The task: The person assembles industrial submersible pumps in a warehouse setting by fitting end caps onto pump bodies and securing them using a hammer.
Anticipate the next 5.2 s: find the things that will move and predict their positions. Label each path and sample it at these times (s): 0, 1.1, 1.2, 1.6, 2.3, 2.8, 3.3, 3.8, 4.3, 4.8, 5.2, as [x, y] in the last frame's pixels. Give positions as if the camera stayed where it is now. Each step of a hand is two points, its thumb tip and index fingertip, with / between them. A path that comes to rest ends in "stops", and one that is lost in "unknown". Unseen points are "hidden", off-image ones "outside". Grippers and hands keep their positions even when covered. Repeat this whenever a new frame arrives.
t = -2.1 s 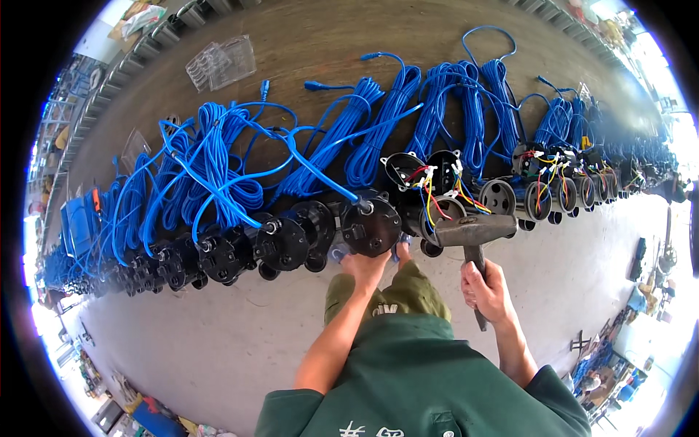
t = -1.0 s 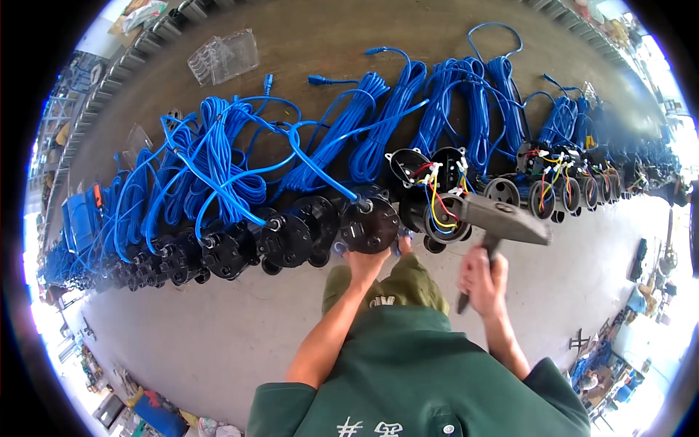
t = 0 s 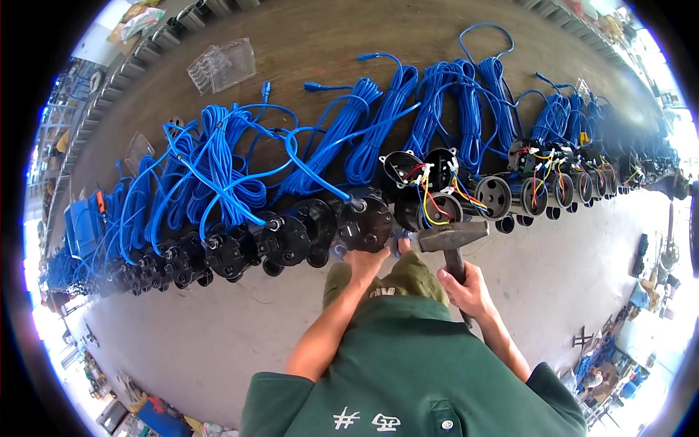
steel hammer with dark handle: [452, 249] [552, 211] [541, 200] [530, 185] [544, 184] [554, 184] stops
black pump end cap with blue cable: [402, 168] [402, 168] [402, 168] [375, 164] [470, 154] [473, 153] [463, 187] [468, 186] [461, 182] [452, 187] [446, 199]
left hand: [385, 248]/[371, 232] [395, 257]/[385, 270] [424, 242]/[416, 246] [373, 154]/[367, 156] [450, 181]/[462, 144] [463, 180]/[450, 151] [448, 209]/[436, 203] [440, 224]/[413, 194] [457, 208]/[442, 195] [454, 210]/[397, 178] [451, 225]/[410, 188]
right hand: [439, 272]/[448, 281] [547, 226]/[558, 220] [543, 217]/[555, 204] [545, 194]/[547, 177] [491, 129]/[469, 134] [478, 132]/[460, 136] [476, 151]/[455, 153] [470, 150]/[458, 154] [457, 145]/[448, 152] [444, 147]/[437, 155] [442, 171]/[436, 174]

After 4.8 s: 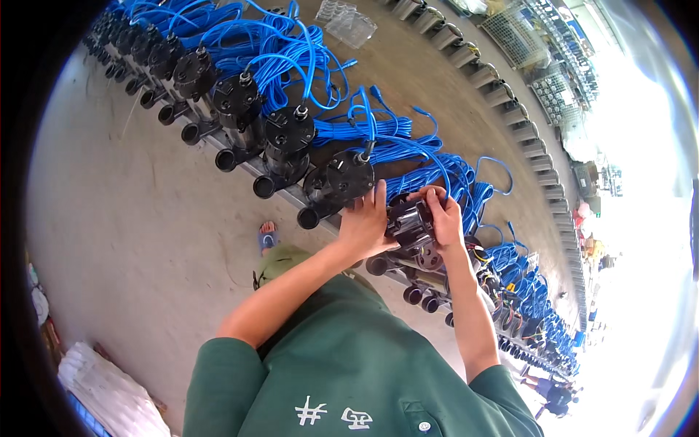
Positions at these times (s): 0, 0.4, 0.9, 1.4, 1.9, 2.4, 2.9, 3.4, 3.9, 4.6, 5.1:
steel hammer with dark handle: [475, 289] [475, 289] [475, 289] [457, 285] [458, 292] [434, 271] [426, 253] [417, 228] [425, 258] [471, 240] [468, 267]
black pump end cap with blue cable: [410, 223] [398, 228] [391, 224] [387, 227] [382, 233] [385, 232] [375, 220] [336, 209] [380, 223] [389, 229] [391, 230]
left hand: [395, 243]/[380, 184] [382, 255]/[377, 202] [394, 224]/[394, 196] [392, 223]/[392, 205] [387, 230]/[386, 207] [388, 229]/[387, 206] [379, 222]/[377, 201] [351, 210]/[352, 190] [392, 229]/[386, 211] [396, 255]/[396, 208] [395, 255]/[395, 206]
right hand: [430, 190]/[419, 193] [418, 201]/[411, 201] [401, 207]/[403, 198] [474, 298]/[483, 277] [461, 303]/[469, 297] [430, 284]/[423, 294] [428, 274]/[422, 275] [421, 269]/[423, 269] [423, 273]/[428, 272] [455, 267]/[448, 272] [435, 273]/[435, 267]

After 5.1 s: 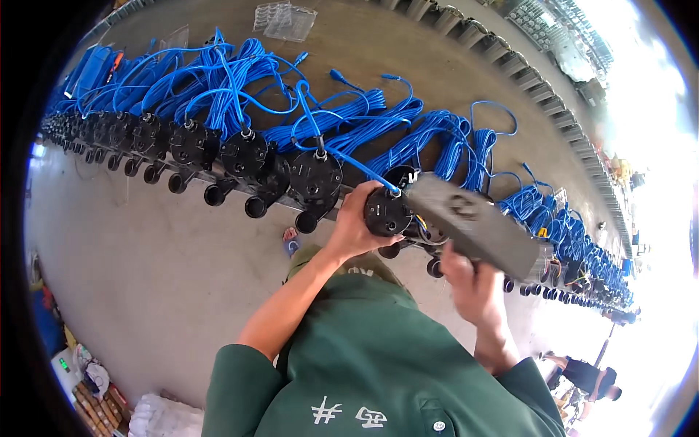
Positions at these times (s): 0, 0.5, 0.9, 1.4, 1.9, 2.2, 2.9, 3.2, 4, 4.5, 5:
steel hammer with dark handle: [472, 234] [462, 228] [469, 253] [432, 259] [421, 265] [468, 265] [423, 270] [433, 270] [384, 276] [387, 294] [397, 297]
left hand: [398, 236]/[382, 186] [395, 236]/[381, 188] [350, 249]/[338, 228] [360, 250]/[350, 246] [358, 252]/[355, 233] [358, 255]/[354, 232] [360, 247]/[351, 228] [359, 250]/[353, 227] [363, 248]/[362, 231] [363, 250]/[360, 230] [359, 250]/[355, 233]
right hand: [431, 252]/[433, 244] [444, 246]/[447, 246] [456, 271]/[454, 288] [426, 279]/[426, 294] [416, 281]/[416, 296] [446, 268]/[434, 290] [413, 286]/[418, 298] [415, 287]/[418, 299] [389, 286]/[397, 280] [393, 298]/[400, 290] [401, 300]/[407, 293]

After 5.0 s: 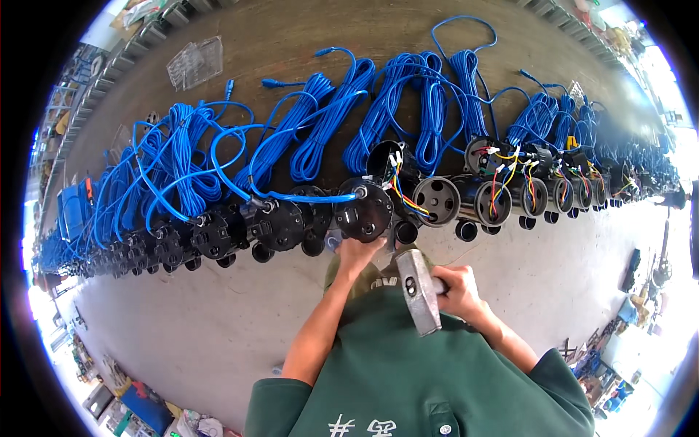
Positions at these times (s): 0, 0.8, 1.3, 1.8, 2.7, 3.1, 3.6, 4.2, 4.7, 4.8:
steel hammer with dark handle: [425, 290] hidden hidden hidden [534, 184] [549, 168] [546, 174] [509, 222] [461, 259] [461, 256]
left hand: [380, 241]/[369, 226] [596, 284]/[597, 264] [631, 238]/[628, 233] [630, 226]/[633, 222] [493, 352]/[508, 316] outside/[532, 415] unknown
right hand: [429, 291]/[433, 282] [446, 140]/[443, 145] [466, 151]/[463, 156] [486, 169]/[484, 173] [525, 202]/[523, 211] [539, 182]/[545, 194] [540, 192]/[541, 205] [499, 243]/[502, 255] [445, 281]/[448, 289] [445, 278]/[450, 288]

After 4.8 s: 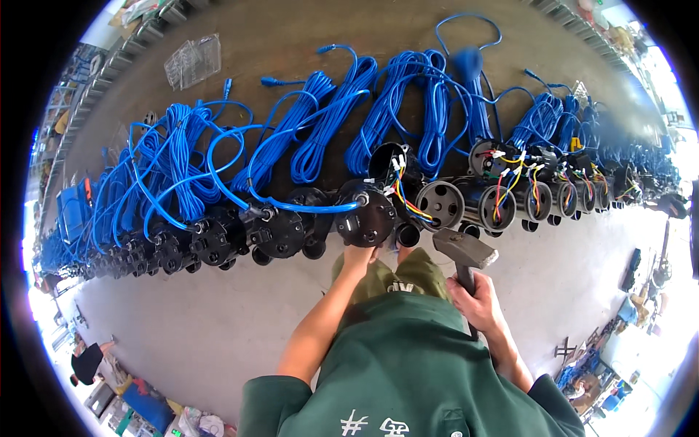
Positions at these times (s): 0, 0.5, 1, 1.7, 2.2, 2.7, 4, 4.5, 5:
steel hammer with dark handle: [464, 260] [496, 246] [517, 110] [518, 117] stops
black pump end cap with blue cable: [391, 164] [391, 164] [391, 164] [371, 146] [457, 178] [475, 159] [457, 173] [455, 183] [454, 184]
left hand: [381, 232]/[376, 236] [381, 230]/[376, 231] [434, 204]/[422, 199] [396, 167]/[368, 131] [474, 197]/[474, 186] [424, 192]/[438, 196] [439, 211]/[411, 193] [434, 208]/[421, 182] [444, 213]/[421, 180]
right hand: [448, 283]/[452, 292] [481, 261]/[486, 269] [522, 127]/[528, 116] [468, 141]/[467, 131] [467, 131]/[439, 156] [484, 133]/[457, 137] [463, 145]/[452, 144] stops

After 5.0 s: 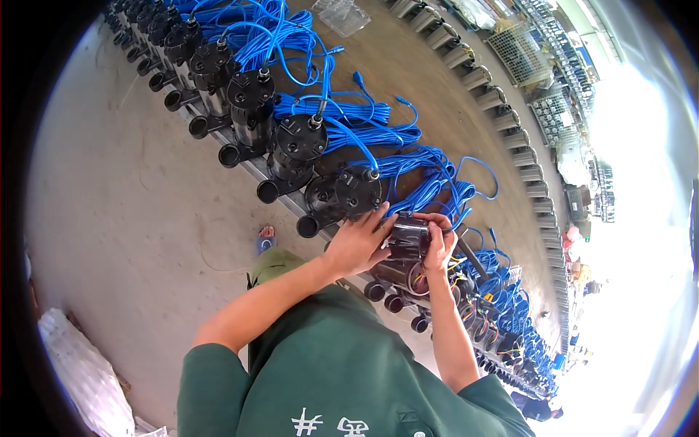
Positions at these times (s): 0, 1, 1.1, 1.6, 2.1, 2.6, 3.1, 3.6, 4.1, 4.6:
black pump end cap with blue cable: [407, 238] [398, 240] [396, 239] [385, 233] [393, 238] [395, 239] [395, 239] [412, 235] [397, 231] [394, 237]
left hand: [384, 253]/[394, 214] [370, 263]/[379, 211] [366, 262]/[378, 212] [372, 212]/[379, 204] [326, 266]/[321, 250] [339, 270]/[332, 256] [342, 269]/[338, 254] [337, 259]/[329, 242] [376, 220]/[372, 208] [363, 233]/[372, 215]
right hand: [433, 222]/[424, 217] [426, 225]/[421, 220] [423, 223]/[418, 219] [403, 219]/[404, 215] [399, 223]/[400, 215] [400, 222]/[399, 214] [398, 224]/[398, 215] [423, 228]/[425, 216] [442, 228]/[444, 228] [414, 224]/[417, 216]

